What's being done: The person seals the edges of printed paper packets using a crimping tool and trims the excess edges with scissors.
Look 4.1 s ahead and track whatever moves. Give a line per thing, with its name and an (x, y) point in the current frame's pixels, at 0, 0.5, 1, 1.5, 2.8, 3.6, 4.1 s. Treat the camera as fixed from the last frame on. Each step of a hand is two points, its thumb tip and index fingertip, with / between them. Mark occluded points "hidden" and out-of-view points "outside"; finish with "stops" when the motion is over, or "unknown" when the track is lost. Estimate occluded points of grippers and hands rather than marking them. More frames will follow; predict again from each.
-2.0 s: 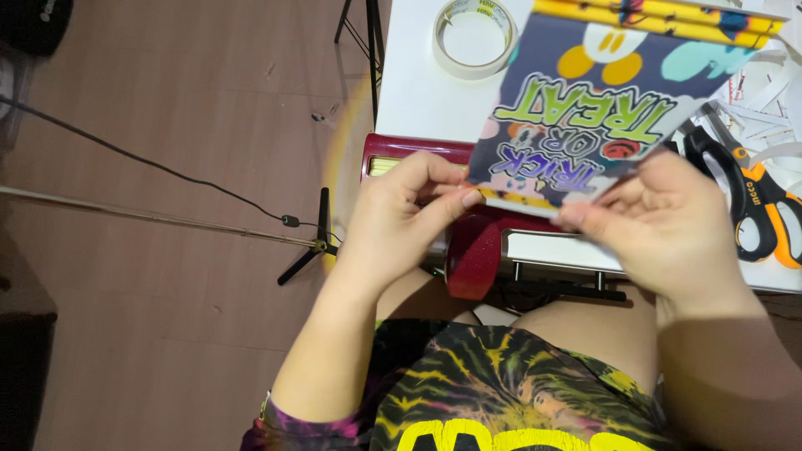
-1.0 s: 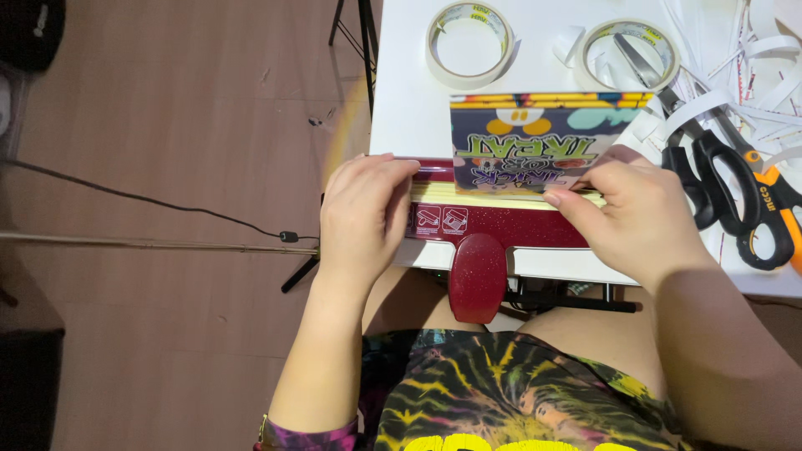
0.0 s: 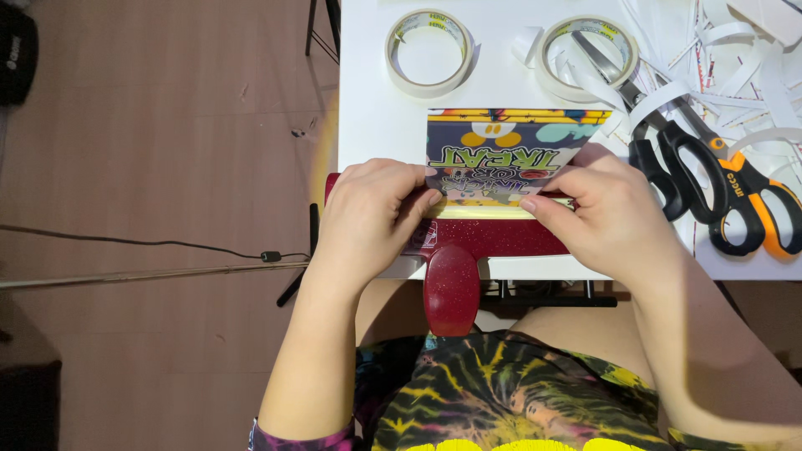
dark Trick or Treat paper packet: (505, 158) (505, 172) (502, 145) (494, 256) (455, 177) (457, 152) (472, 149)
maroon paper crimping tool: (461, 223) (460, 230) (462, 235) (456, 225) (435, 239) (441, 227) (451, 221)
left hand: (433, 192)/(424, 194) (431, 199)/(428, 197) (393, 198)/(371, 165) (351, 193)/(367, 173) (328, 182)/(355, 175) (327, 183)/(350, 171) (344, 172)/(363, 163)
right hand: (532, 202)/(531, 187) (605, 230)/(594, 220) (603, 227)/(591, 238) (604, 219)/(589, 240) (562, 304)/(598, 249) (581, 216)/(584, 229) (612, 218)/(589, 211)

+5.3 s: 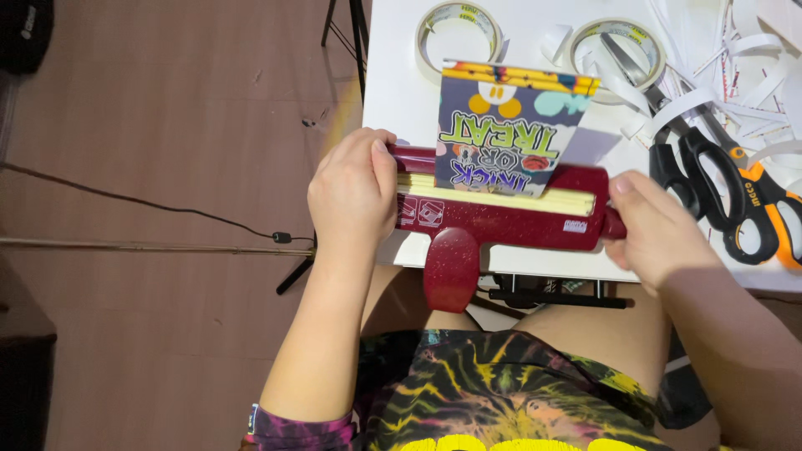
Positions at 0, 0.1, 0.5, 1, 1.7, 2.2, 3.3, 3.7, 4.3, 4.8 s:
dark Trick or Treat paper packet: (505, 133) (506, 118) (510, 110) (512, 119) (503, 108) (510, 106) (456, 97) (441, 121) (423, 120) (419, 119)
maroon paper crimping tool: (474, 208) (477, 194) (478, 189) (477, 193) (470, 187) (515, 200) (562, 236) stops
black-handled pinking shears: (668, 123) (668, 123) (668, 123) (668, 123) (668, 123) (654, 123) (692, 143) (682, 149) (732, 139) (697, 159)
roll of white tape: (614, 60) (614, 60) (614, 60) (614, 60) (614, 60) (614, 60) (677, 63) (724, 72) outside (676, 111)
left hand: (373, 148)/(391, 146) (377, 142)/(392, 140) (382, 133)/(393, 139) (383, 131)/(395, 135) (388, 128)/(399, 134) (402, 132)/(391, 122) (492, 161)/(480, 189) (483, 168)/(483, 136) (473, 164)/(485, 163) (469, 161)/(475, 145)
right hand: (623, 182)/(608, 218) (620, 169)/(608, 191) (642, 187)/(621, 189) (622, 209)/(616, 193) (614, 195)/(617, 187) (686, 194)/(699, 170) (788, 189)/(676, 194) (656, 225)/(631, 205) outside/(606, 192) outside/(633, 238)

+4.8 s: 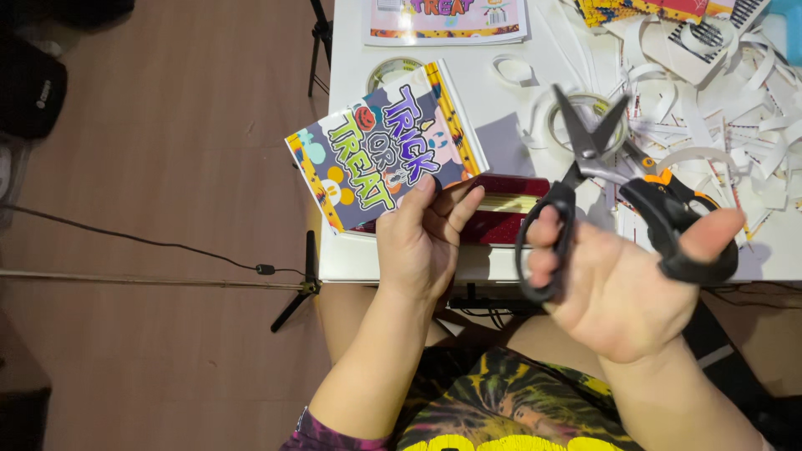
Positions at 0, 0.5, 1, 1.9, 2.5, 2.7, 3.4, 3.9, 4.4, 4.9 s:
dark Trick or Treat paper packet: (386, 148) (394, 152) (416, 162) (431, 172) (431, 175) (430, 176) (435, 182) (446, 189) (471, 211) (474, 221)
black-handled pinking shears: (589, 158) (525, 251) (528, 251) (528, 254) (527, 258) (526, 257) (532, 257) (529, 265) (557, 270) (577, 276)
left hand: (429, 179)/(434, 166) (455, 199)/(466, 215) (480, 209)/(497, 229) (490, 221)/(508, 230) (486, 222)/(504, 237) (486, 221)/(503, 237) (492, 227)/(511, 240) (499, 231)/(518, 248) (512, 261)/(525, 273) (524, 276)/(534, 288)
right hand: (735, 219)/(550, 222) (509, 281)/(490, 281) (529, 290)/(499, 272) (536, 364)/(503, 303) (529, 284)/(508, 304) (507, 338)/(511, 306) (501, 344)/(517, 315) (499, 354)/(514, 309) (552, 358)/(503, 263) (578, 372)/(529, 296)

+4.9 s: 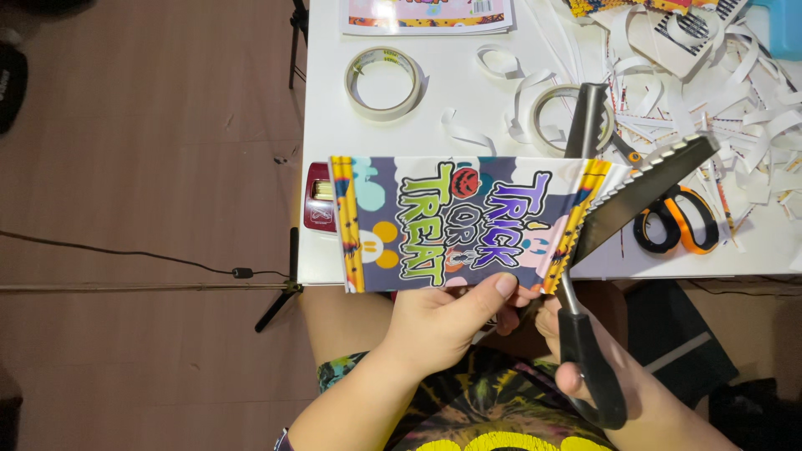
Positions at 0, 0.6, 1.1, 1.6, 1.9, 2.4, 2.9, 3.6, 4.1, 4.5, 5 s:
dark Trick or Treat paper packet: (459, 222) (455, 239) (469, 238) (479, 232) (484, 208) (412, 161) (450, 170) (482, 198) (461, 261) (454, 270) (469, 251)
black-handled pinking shears: (564, 278) (560, 290) (568, 290) (569, 274) (574, 244) (586, 194) (652, 206) (737, 230) (634, 244) (592, 251) (633, 226)
left hand: (510, 280)/(521, 291) (507, 283)/(521, 275) (519, 279)/(540, 290) (524, 268)/(540, 287) (526, 254)/(535, 268) (447, 226)/(434, 245) (411, 237)/(397, 188) (402, 240)/(409, 191) (422, 220)/(399, 157) (388, 214)/(388, 150) (517, 336)/(516, 272)
right hand: (566, 378)/(515, 297) (552, 382)/(497, 275) (545, 374)/(521, 297) (535, 351)/(523, 279) (531, 318)/(531, 271) (682, 309)/(524, 263) (666, 344)/(559, 265) (701, 359)/(608, 248) (602, 370)/(559, 271) (565, 367)/(550, 267) (569, 349)/(547, 253)

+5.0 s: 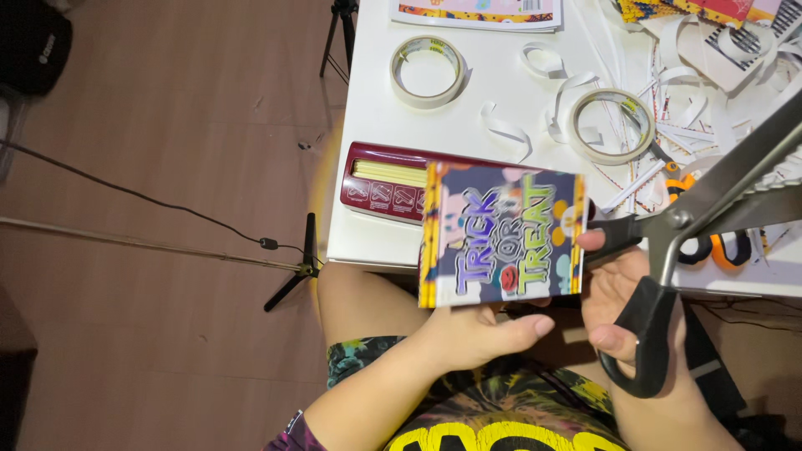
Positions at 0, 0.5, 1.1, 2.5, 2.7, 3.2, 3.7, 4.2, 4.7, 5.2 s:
dark Trick or Treat paper packet: (504, 236) (415, 189) (420, 188) (432, 198) (435, 195) (444, 190) (485, 213) (484, 220) (482, 227) (481, 229)
black-handled pinking shears: (674, 222) (570, 256) (526, 261) (531, 270) (531, 268) (534, 267) (568, 278) (570, 281) stops
left hand: (545, 320)/(548, 261) (491, 228)/(502, 226) (495, 227)/(500, 199) (507, 234)/(517, 208) (508, 233)/(521, 209) (515, 231)/(526, 215) (540, 261)/(538, 276) (540, 260)/(552, 252) (541, 264)/(552, 252) (542, 266)/(555, 262)
right hand: (597, 336)/(582, 244) (579, 376)/(528, 268) (550, 399)/(500, 277) (515, 367)/(513, 326) (515, 361)/(516, 328) (516, 350)/(522, 325) (557, 371)/(516, 276) (557, 354)/(520, 278) (560, 360)/(524, 272) (550, 352)/(521, 278)

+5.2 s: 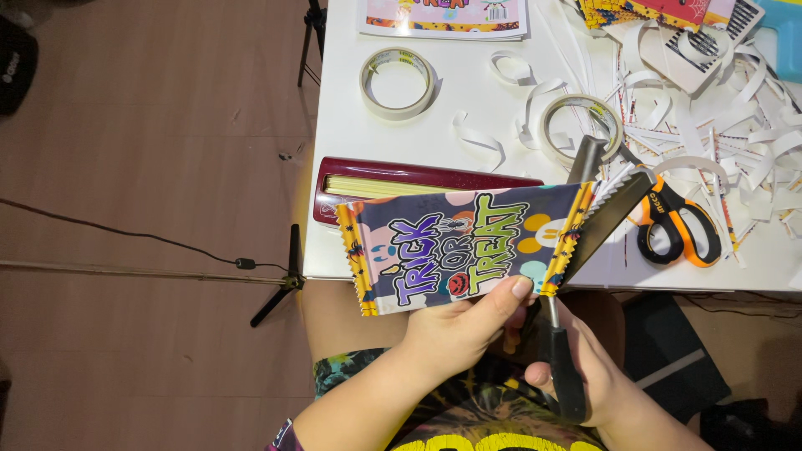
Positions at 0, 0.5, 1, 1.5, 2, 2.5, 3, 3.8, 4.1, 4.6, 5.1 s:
dark Trick or Treat paper packet: (457, 246) (456, 235) (460, 233) (459, 240) (461, 244) (461, 246) (452, 217) (466, 203) (489, 222) (456, 289) (488, 289)
black-handled pinking shears: (551, 298) (545, 285) (546, 290) (553, 293) (552, 297) (551, 295) (625, 203) (637, 163) stops
left hand: (519, 282)/(532, 275) (516, 268)/(525, 262) (515, 273)/(526, 261) (515, 279)/(522, 255) (518, 279)/(528, 269) (517, 279)/(529, 271) (502, 276)/(504, 245) (465, 263)/(468, 233) (490, 280)/(498, 249) (449, 380)/(472, 195) (508, 320)/(470, 222)
right hand: (532, 367)/(502, 290) (525, 354)/(517, 289) (528, 361)/(516, 282) (541, 367)/(507, 283) (537, 367)/(508, 294) (527, 357)/(508, 293) (591, 273)/(594, 255) (637, 204)/(648, 179) (559, 251)/(562, 209) (521, 282)/(517, 247) (609, 348)/(592, 289)

